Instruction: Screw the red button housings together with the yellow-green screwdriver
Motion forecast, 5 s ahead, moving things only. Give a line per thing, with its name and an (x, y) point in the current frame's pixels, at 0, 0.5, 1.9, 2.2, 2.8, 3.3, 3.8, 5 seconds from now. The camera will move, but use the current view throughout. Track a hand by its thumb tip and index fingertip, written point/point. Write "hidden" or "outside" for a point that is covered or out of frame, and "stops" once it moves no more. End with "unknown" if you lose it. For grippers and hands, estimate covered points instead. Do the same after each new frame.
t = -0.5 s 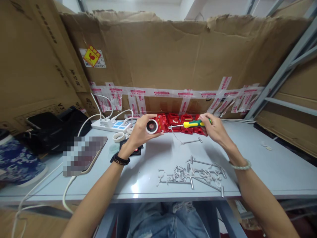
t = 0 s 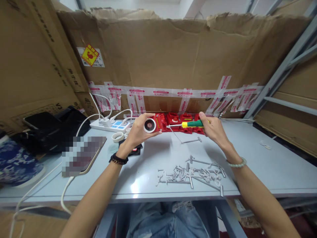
yellow-green screwdriver: (190, 124) (198, 121) (197, 121) (196, 123) (197, 125) (197, 125) (199, 125) (193, 129)
red button housing with white ring: (154, 124) (155, 125) (156, 125) (156, 126) (158, 129) (158, 128) (159, 129) (157, 129)
left hand: (161, 132)/(155, 117) (162, 133)/(157, 118) (164, 135)/(157, 119) (164, 135)/(158, 119) (166, 137)/(160, 122) stops
right hand: (200, 114)/(207, 128) (206, 110)/(208, 116) (209, 111)/(207, 115) (209, 113)/(208, 118) (210, 111)/(210, 126) (208, 114)/(207, 123) (208, 116)/(209, 118) (199, 119)/(204, 131)

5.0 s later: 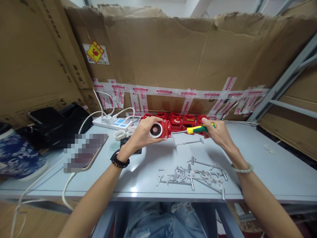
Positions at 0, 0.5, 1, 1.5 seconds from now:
yellow-green screwdriver: (196, 130) (194, 127) (193, 131) (202, 126)
right hand: (202, 120)/(207, 133) (202, 127)/(205, 124) (202, 119)/(208, 136) (208, 117)/(210, 124)

